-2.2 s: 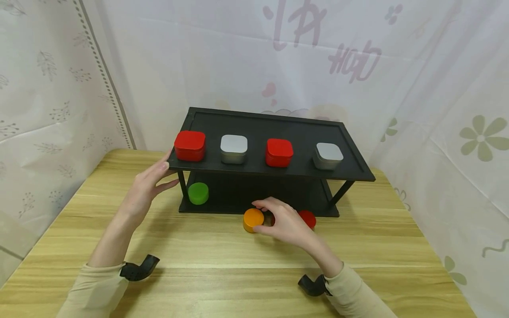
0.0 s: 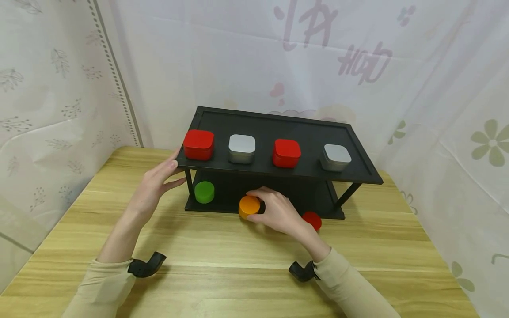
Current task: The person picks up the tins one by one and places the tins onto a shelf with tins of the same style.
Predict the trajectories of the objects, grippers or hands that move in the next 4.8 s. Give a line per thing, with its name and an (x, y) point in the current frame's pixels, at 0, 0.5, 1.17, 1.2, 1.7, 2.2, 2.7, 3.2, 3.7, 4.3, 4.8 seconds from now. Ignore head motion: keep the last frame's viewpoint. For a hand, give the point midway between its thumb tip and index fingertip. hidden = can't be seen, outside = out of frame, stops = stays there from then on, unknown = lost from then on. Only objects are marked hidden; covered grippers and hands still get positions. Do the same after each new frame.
round orange tin: (249, 208) (245, 202) (239, 197) (239, 197) (237, 195) stops
right hand: (240, 208) (236, 203) (230, 197) (230, 197) (227, 195) (226, 193) (230, 190) (239, 191) (247, 195) (260, 201) (271, 205)

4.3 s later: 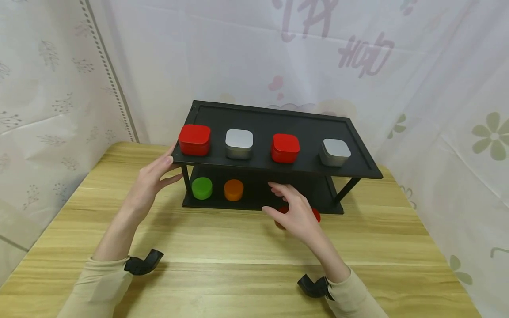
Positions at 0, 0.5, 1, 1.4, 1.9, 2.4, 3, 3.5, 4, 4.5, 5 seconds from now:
right hand: (259, 197) (270, 201) (278, 201) (281, 202) (283, 204) (281, 208) (280, 213) stops

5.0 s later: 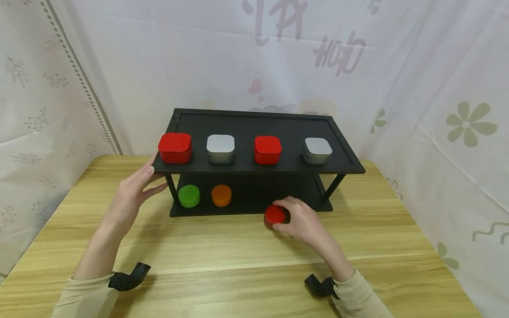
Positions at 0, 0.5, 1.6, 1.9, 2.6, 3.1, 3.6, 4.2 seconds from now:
round red tin: (274, 216) (272, 214) (266, 207) (266, 200) (262, 194) stops
right hand: (267, 217) (264, 213) (258, 206) (257, 199) (253, 193) stops

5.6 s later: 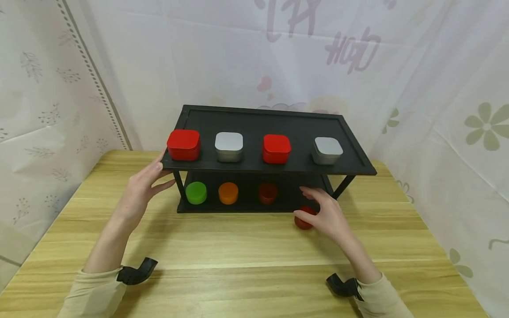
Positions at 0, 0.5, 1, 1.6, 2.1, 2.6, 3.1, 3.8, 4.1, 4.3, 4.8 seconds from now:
round red tin: (304, 218) (304, 218) (304, 218) (304, 218) (304, 218) (304, 218) (306, 218) (306, 218) (307, 216) (308, 213) (311, 208)
right hand: (292, 202) (299, 205) (299, 208) (299, 213) (299, 216) (299, 219) (299, 220) (299, 219) (299, 216) (300, 214) (304, 207)

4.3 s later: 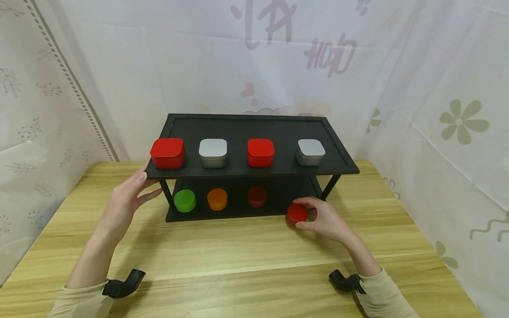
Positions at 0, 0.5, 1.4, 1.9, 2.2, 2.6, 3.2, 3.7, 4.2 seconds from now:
round red tin: (297, 215) (300, 209) (300, 200) (299, 198) stops
right hand: (289, 216) (292, 209) (292, 198) (293, 197) (292, 196) (291, 194) (290, 193) (290, 194) (295, 196)

